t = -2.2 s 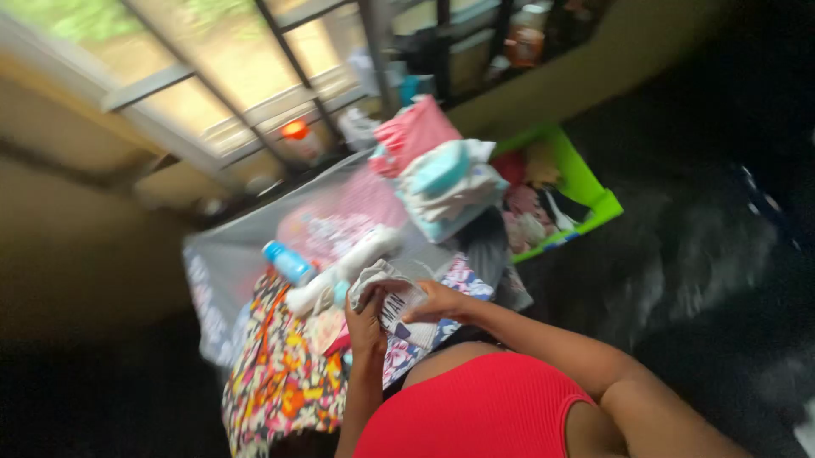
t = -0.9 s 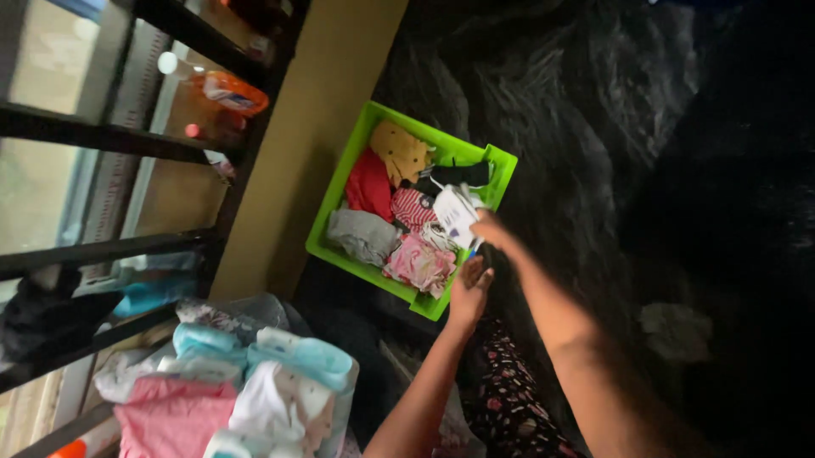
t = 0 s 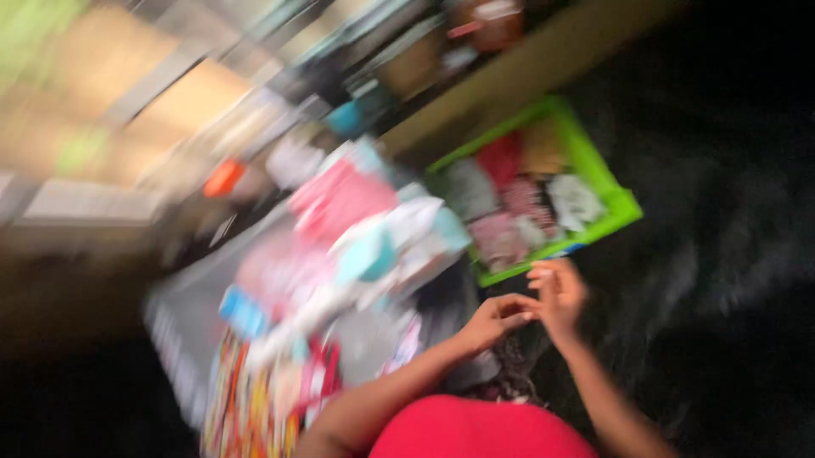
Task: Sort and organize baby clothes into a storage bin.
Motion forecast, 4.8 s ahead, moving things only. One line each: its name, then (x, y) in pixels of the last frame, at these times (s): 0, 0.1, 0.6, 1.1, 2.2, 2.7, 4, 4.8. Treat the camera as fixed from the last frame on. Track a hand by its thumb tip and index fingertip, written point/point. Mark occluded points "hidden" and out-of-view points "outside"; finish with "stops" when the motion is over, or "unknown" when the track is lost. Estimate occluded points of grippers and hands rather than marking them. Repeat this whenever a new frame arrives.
small round light blue baby mitten: (295, 426) (295, 426) (295, 426) (295, 426) outside outside (336, 283) (356, 310)
pink baby garment: hidden hidden (318, 416) (297, 420) (281, 446) outside stops
long red fabric band: (321, 375) (321, 375) (368, 372) (366, 355) (387, 335) stops
left hand: (531, 316)/(538, 310) (489, 319)/(501, 311) (290, 427)/(292, 415) (310, 423)/(315, 412) (301, 409)/(301, 401) (310, 399)/(305, 381) (369, 268)/(360, 260) (365, 242)/(346, 235)
right hand: (545, 271)/(538, 265) (522, 282)/(515, 278) (331, 395)/(333, 390) (332, 396)/(328, 386) (359, 340)/(359, 334) (320, 387)/(315, 375) (391, 243)/(386, 230) (404, 260)/(397, 243)

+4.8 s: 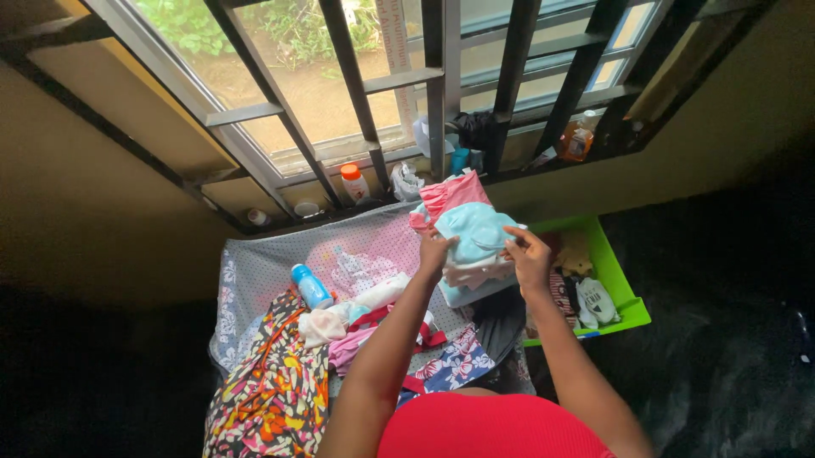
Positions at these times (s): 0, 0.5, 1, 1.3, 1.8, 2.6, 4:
small round light blue baby mitten: (492, 233) (502, 227) (484, 229) (476, 235) (478, 234) (457, 234) (457, 234)
light blue baby cap: (467, 226) (462, 228) (471, 243) (469, 239) (473, 237) (454, 237) (454, 237)
small cream baby cloth: (321, 326) (321, 326) (321, 326) (321, 326) (321, 326) (321, 326) (266, 381)
left hand: (458, 237)/(440, 230) (450, 240)/(442, 232) (451, 257)/(461, 255) (446, 259)/(460, 250) (466, 254)/(465, 241) (352, 328)/(355, 321) (283, 350)/(288, 349)
right hand: (506, 242)/(505, 228) (517, 237)/(516, 223) (502, 236)/(500, 223) (487, 248)/(489, 235) (485, 241)/(486, 231) outside (360, 323)/(369, 317)

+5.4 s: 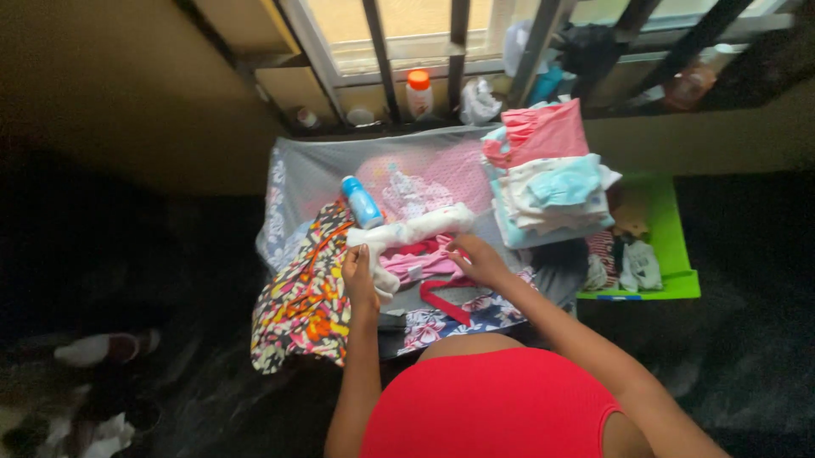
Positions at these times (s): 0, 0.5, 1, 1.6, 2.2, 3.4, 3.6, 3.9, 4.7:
pink baby garment: (420, 263) (407, 263) (407, 264) (443, 281) (452, 256) (440, 251) (419, 215) (428, 234) (457, 269)
small cream baby cloth: (381, 277) (373, 277) (363, 287) stops
left hand: (362, 247)/(368, 247) (359, 269)/(353, 268) (359, 265)/(392, 241) (405, 271)/(407, 245) (388, 256)/(362, 223) (353, 224)/(354, 228) (381, 228)/(382, 227) (414, 246)/(409, 233) (406, 256)/(409, 250)
right hand: (455, 261)/(452, 248) (433, 256)/(433, 250) (421, 306)/(414, 297) (489, 252)/(462, 245) (486, 237)/(484, 209) (506, 197)/(507, 203) (454, 230)/(452, 227) (431, 269)/(418, 252) (436, 240)/(441, 234)

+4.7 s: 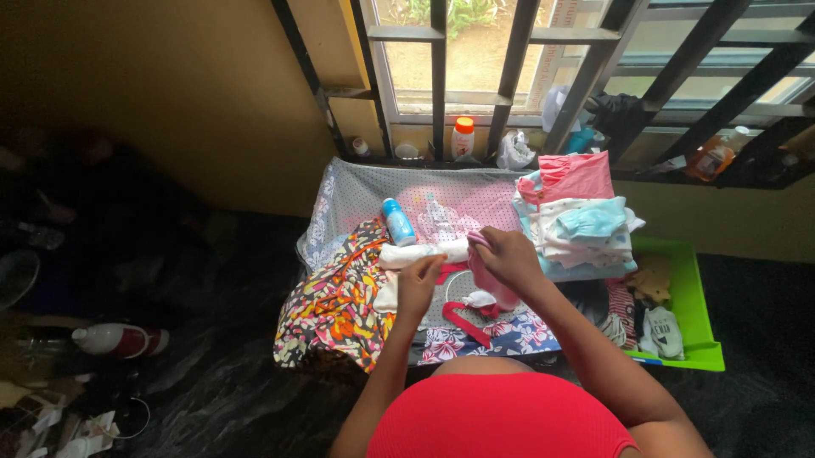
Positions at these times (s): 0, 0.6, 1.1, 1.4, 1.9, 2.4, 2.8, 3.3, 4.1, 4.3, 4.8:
pink baby garment: (490, 274) (484, 301) (436, 255) (462, 261) (489, 273) (569, 315) (634, 383) (646, 344) (652, 321) stops
long red fabric band: (463, 319) (463, 319) (463, 319) (463, 319) (463, 319) (463, 319) (463, 319) (463, 319) (463, 319) (463, 319) (451, 272)
thin white headband with bow: (475, 296) (475, 296) (475, 296) (475, 296) (475, 296) (475, 296) (475, 296) (475, 296) (475, 296) (475, 296) (457, 278)
left hand: (442, 261)/(444, 257) (474, 301)/(477, 284) (430, 260)/(423, 248) (465, 273)/(459, 255) (457, 273)/(469, 271) (550, 287)/(554, 284) (600, 342)/(598, 336) (680, 352)/(672, 354) (667, 341)/(671, 342) (623, 294)/(629, 296) (416, 285)/(423, 280)
right hand: (473, 246)/(479, 242) (465, 253)/(462, 242) (501, 264)/(498, 257) (493, 266)/(479, 264) (513, 281)/(510, 271) (597, 327)/(590, 314) (644, 394)/(643, 392) (654, 350)/(658, 349) (648, 342)/(632, 337) (625, 318)/(618, 315) (473, 293)/(472, 285)

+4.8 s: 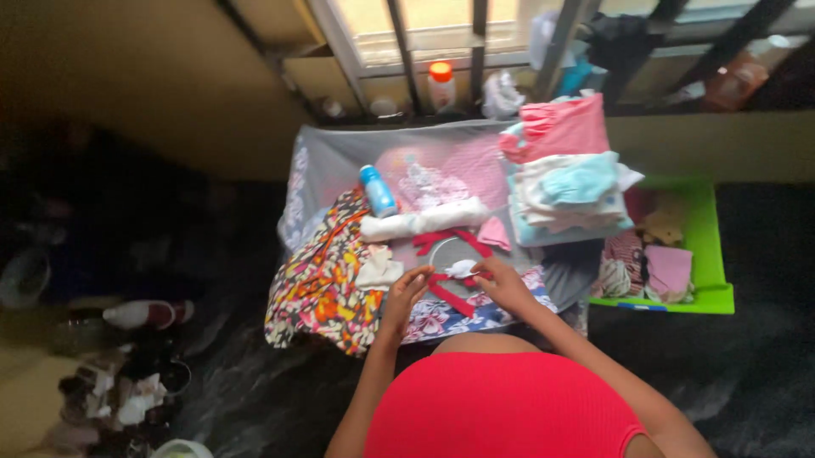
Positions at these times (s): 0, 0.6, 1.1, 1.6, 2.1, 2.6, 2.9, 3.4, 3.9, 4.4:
long red fabric band: (446, 282) (445, 287) (435, 280) (432, 269) (441, 275) (425, 262) (431, 274) (440, 268) (416, 261) (410, 264)
thin white headband with bow: (460, 267) (458, 267) (437, 282) (407, 305) stops
left hand: (420, 277)/(427, 269) (426, 288)/(432, 279) (439, 298)/(439, 286) (396, 267)/(401, 267) (433, 270)/(431, 247) (401, 261)/(379, 209) (416, 274)/(403, 223) (425, 265)/(428, 234) (386, 242)/(376, 234) (368, 237)/(361, 233)
right hand: (476, 280)/(475, 271) (479, 283)/(481, 276) (443, 288)/(449, 286) (464, 269)/(460, 277) (454, 268)/(439, 249) (448, 279)/(437, 276) (452, 273)/(437, 257) (445, 280)/(439, 272) (441, 288)/(431, 282) (449, 293)/(439, 303)

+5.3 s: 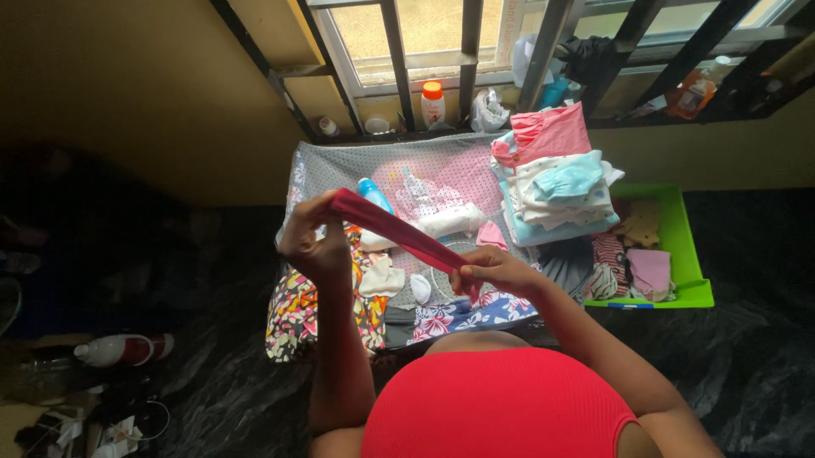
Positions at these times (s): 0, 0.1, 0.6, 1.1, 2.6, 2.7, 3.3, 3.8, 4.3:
long red fabric band: (402, 233) (391, 230) (389, 233) (403, 233) (389, 236) (384, 236) (378, 244) (377, 255) (374, 267)
left hand: (338, 201)/(330, 193) (319, 196)/(311, 188) (290, 200)/(293, 195) (298, 204)/(295, 195) (303, 218)/(301, 205) (295, 222)/(294, 206) (273, 221)/(268, 210) (259, 232)/(253, 224) (248, 237)/(246, 232)
right hand: (463, 272)/(457, 285) (466, 273)/(460, 287) (489, 264)/(491, 282) (517, 262)/(513, 274) (464, 258)/(453, 249) (470, 258)/(465, 254) (483, 279)/(479, 289) (504, 283)/(496, 281) (506, 299)/(508, 302)

